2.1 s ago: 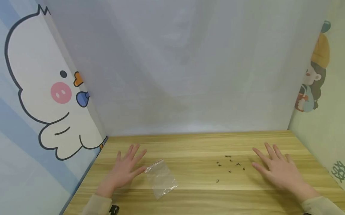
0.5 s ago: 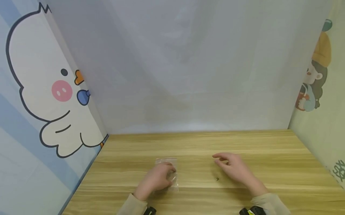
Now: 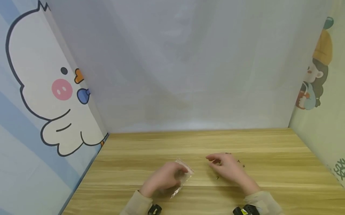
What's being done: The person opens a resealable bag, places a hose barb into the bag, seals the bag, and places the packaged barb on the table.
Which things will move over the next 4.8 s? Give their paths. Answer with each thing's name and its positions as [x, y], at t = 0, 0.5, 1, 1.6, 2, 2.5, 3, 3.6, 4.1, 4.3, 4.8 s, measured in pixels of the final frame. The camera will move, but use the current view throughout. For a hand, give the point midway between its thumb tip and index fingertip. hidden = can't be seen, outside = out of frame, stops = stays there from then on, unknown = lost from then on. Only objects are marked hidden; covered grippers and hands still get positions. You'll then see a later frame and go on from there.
clear resealable plastic bag: [179, 179] [180, 178] [181, 178] [183, 176] [185, 176] [186, 176] [186, 178] [185, 178] [184, 181] stops
left hand: [180, 173] [178, 173] [180, 173] [181, 170] [185, 169] stops
right hand: [203, 158] [191, 166] [189, 168] [190, 173] [191, 173] [190, 170] [190, 170] [189, 170] [187, 172] stops

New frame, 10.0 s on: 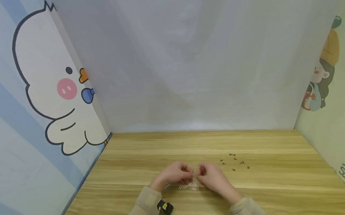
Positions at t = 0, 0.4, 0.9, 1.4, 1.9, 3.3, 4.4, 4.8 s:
right hand: [195, 173] [194, 173] [192, 173] [193, 177] [190, 173] [187, 174] stops

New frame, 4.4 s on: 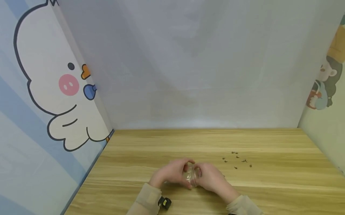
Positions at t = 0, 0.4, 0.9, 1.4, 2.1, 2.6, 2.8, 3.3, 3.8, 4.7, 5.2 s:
right hand: [189, 173] [188, 173] [189, 170] [187, 170] [189, 172] [189, 172] [189, 172] [189, 171] [198, 166] [217, 175] [217, 173]

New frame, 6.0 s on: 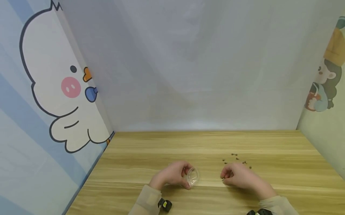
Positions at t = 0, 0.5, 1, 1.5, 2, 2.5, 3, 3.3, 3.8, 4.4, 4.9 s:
small dark hose barb: [223, 179] [223, 180] [223, 180] [208, 178] [194, 175] [194, 174] [196, 178] stops
right hand: [217, 176] [218, 177] [218, 177] [204, 175] [190, 171] [191, 171] [194, 171] [206, 170] [228, 168] stops

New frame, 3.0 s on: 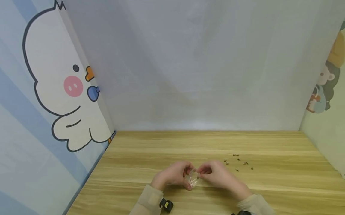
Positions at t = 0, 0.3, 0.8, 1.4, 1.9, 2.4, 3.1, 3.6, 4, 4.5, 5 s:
small dark hose barb: [237, 170] [237, 170] [237, 170] [237, 170] [238, 171] [238, 173] [235, 175] [220, 176] [204, 175] [194, 183] [194, 185]
right hand: [195, 171] [208, 170] [229, 168] [231, 168] [231, 169] [231, 169] [229, 171] [215, 174] [200, 174] [193, 172] [193, 172]

